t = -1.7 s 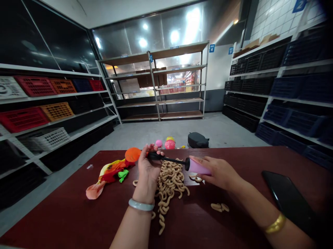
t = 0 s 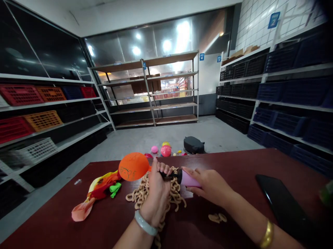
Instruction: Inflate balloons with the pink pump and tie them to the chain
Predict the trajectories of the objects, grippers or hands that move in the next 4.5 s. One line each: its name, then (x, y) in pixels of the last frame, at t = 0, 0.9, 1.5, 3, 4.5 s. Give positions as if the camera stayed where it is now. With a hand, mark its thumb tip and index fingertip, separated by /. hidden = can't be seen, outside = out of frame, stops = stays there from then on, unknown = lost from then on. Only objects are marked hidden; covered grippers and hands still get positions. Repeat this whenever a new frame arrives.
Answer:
orange printed balloon: (134, 167) (122, 167) (119, 163) (110, 168) (125, 169)
pink hand pump: (187, 179) (189, 179) (186, 179) (193, 176) (184, 183)
left hand: (154, 157)/(158, 170) (145, 157)/(147, 168) (145, 155)/(147, 168) (139, 155)/(142, 166) (159, 160)/(162, 173)
right hand: (189, 188)/(184, 167) (192, 186)/(185, 167) (189, 188)/(183, 166) (195, 183)/(189, 165) (184, 195)/(179, 170)

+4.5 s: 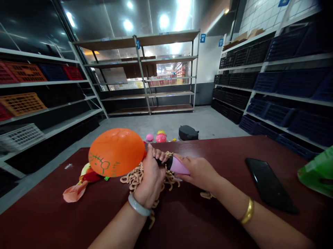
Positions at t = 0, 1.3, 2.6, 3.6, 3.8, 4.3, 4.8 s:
orange printed balloon: (117, 152) (114, 143) (90, 144) (95, 141) (76, 150) (112, 151) (86, 150)
pink hand pump: (178, 165) (178, 163) (184, 159) (183, 160) (187, 157) (180, 165) (186, 159)
left hand: (154, 143)/(156, 156) (146, 140)/(148, 153) (131, 137)/(134, 149) (138, 138)/(140, 150) (126, 137)/(128, 149) (152, 144)/(156, 156) (131, 138)/(133, 149)
right hand: (178, 176)/(174, 154) (181, 172)/(177, 155) (185, 167)/(182, 151) (183, 168)/(180, 152) (188, 165)/(185, 150) (183, 172)/(179, 156) (188, 165)/(184, 150)

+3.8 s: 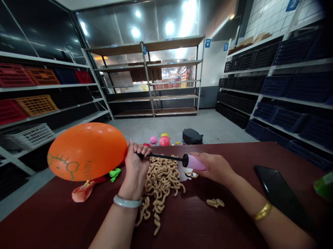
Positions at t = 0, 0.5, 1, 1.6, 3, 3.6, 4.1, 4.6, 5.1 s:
orange printed balloon: (87, 151) (120, 154) (96, 151) (119, 153) (114, 158) (94, 153) (115, 154) (81, 152) (119, 150)
pink hand pump: (193, 162) (186, 170) (192, 163) (188, 168) (186, 168) (197, 161) (185, 168) (193, 164) (186, 168)
left hand: (133, 140)/(135, 151) (158, 147)/(163, 160) (138, 141)/(140, 151) (154, 147)/(159, 159) (158, 146)/(162, 158) (140, 142)/(144, 153) (158, 146)/(162, 159) (134, 140)/(136, 152) (158, 147)/(164, 160)
right hand: (194, 170)/(191, 154) (189, 177)/(184, 160) (194, 170)/(190, 155) (191, 175)/(186, 158) (189, 176)/(184, 158) (199, 165)/(194, 152) (188, 174)/(183, 158) (195, 169)/(190, 154) (188, 176)/(183, 158)

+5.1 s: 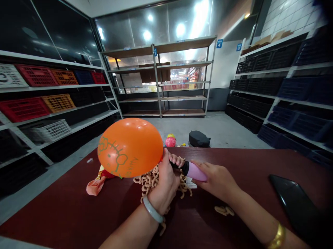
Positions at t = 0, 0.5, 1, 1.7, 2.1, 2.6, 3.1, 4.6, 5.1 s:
orange printed balloon: (131, 147) (96, 148) (132, 147) (109, 151) (127, 148) (93, 148) (121, 150) (91, 145) (125, 148)
pink hand pump: (194, 171) (203, 165) (197, 171) (200, 168) (192, 170) (204, 166) (196, 169) (203, 166) (200, 171)
left hand: (167, 147)/(172, 160) (142, 139)/(142, 150) (168, 148)/(172, 160) (149, 142)/(151, 152) (164, 147)/(167, 160) (144, 140)/(146, 152) (166, 146)/(169, 160) (142, 138)/(143, 150) (169, 147)/(172, 160)
right hand: (196, 179)/(191, 161) (203, 172)/(199, 155) (198, 179)/(191, 160) (203, 173)/(198, 157) (195, 179)/(190, 160) (200, 174)/(196, 156) (196, 180)/(190, 160) (201, 174)/(198, 156) (197, 178)/(193, 157)

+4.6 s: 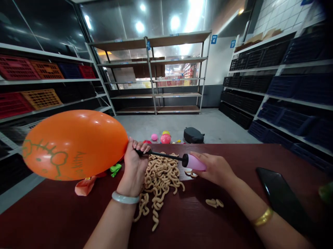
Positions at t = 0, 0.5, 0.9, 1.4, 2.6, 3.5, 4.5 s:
orange printed balloon: (75, 145) (114, 146) (117, 148) (95, 145) (177, 122) (165, 102) (139, 107)
pink hand pump: (194, 163) (190, 167) (191, 168) (194, 170) (231, 175) stops
left hand: (133, 136)/(135, 148) (162, 144)/(165, 157) (163, 146)/(166, 157) (147, 142)/(150, 152) (185, 157)/(182, 167) (167, 145)/(166, 153) (143, 136)/(142, 143)
right hand: (194, 170)/(191, 152) (190, 174)/(186, 154) (193, 174)/(180, 161) (195, 173)/(185, 160) (172, 165)/(170, 160) unknown

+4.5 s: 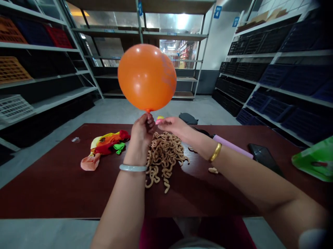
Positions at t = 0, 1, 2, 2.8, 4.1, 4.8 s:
orange printed balloon: (147, 77) (155, 91) (155, 89) (152, 96) (180, 101) (181, 101)
tan link chain: (164, 154) (170, 150) (169, 151) (168, 155) (174, 157) (175, 158)
left hand: (150, 111)/(149, 119) (160, 115)/(159, 119) (163, 115)/(162, 120) (158, 114)/(158, 119) (176, 120)/(174, 124) (185, 128)/(182, 131)
right hand: (157, 128)/(158, 128) (182, 115)/(183, 118) (175, 124)/(176, 124) (175, 137)/(176, 139) (177, 127)/(178, 133) (182, 120)/(176, 118)

